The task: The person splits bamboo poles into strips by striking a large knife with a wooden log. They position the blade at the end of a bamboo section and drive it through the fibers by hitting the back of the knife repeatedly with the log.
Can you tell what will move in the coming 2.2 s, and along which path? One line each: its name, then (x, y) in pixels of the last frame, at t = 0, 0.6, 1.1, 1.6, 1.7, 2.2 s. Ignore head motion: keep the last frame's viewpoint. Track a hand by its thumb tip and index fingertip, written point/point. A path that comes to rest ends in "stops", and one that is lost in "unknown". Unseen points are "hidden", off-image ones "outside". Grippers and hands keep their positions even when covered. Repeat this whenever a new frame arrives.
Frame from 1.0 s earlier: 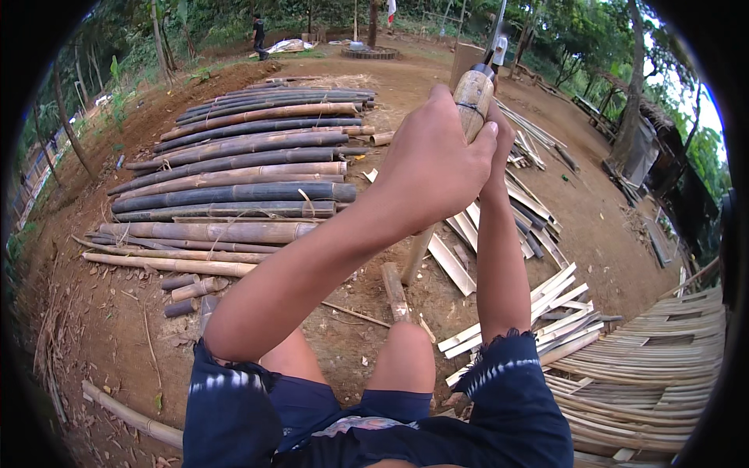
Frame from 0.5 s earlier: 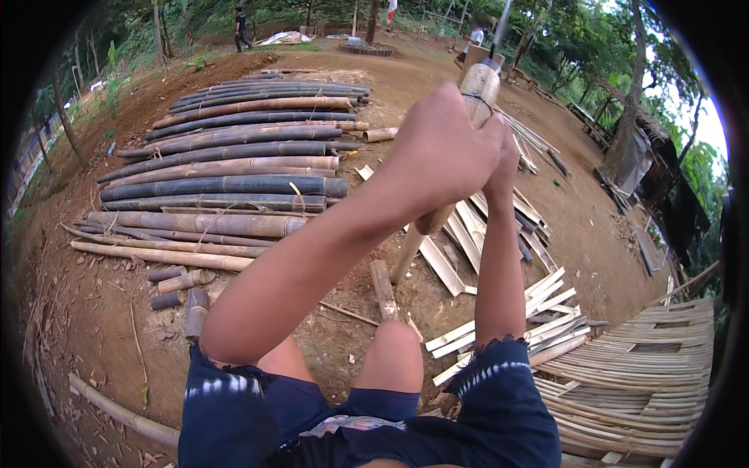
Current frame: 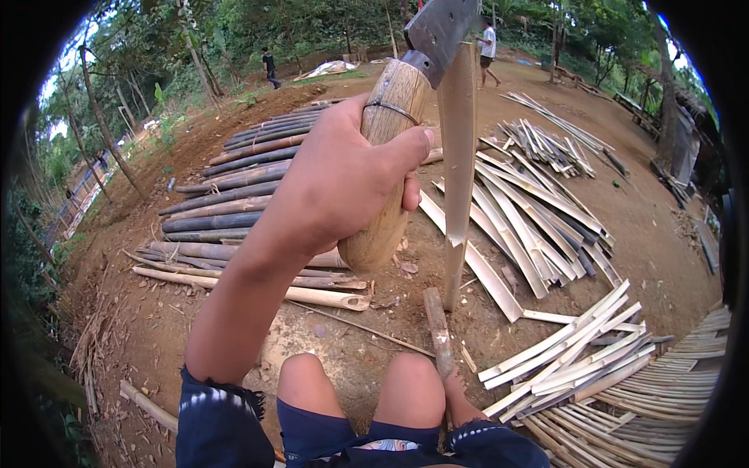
large knife with wooden handle: (405, 89) (410, 82) (409, 83) (418, 91) (426, 96) (453, 99)
wooden log mallet: (441, 342) (451, 360) (642, 174) (480, 27) (513, 39) outside
long split bamboo section: (458, 181) (464, 166) (430, 188) (424, 206) (430, 209) (419, 239)
left hand: (440, 139)/(425, 136) (434, 133)/(424, 127) (427, 128)/(415, 124) (429, 136)/(417, 137) (440, 143)/(425, 142) (462, 151)/(438, 142)
right hand: (435, 384)/(461, 369) (446, 397)/(467, 389) (588, 226)/(631, 210) (571, 69)/(579, 26) (572, 101)/(581, 55) (575, 36)/(596, 20)

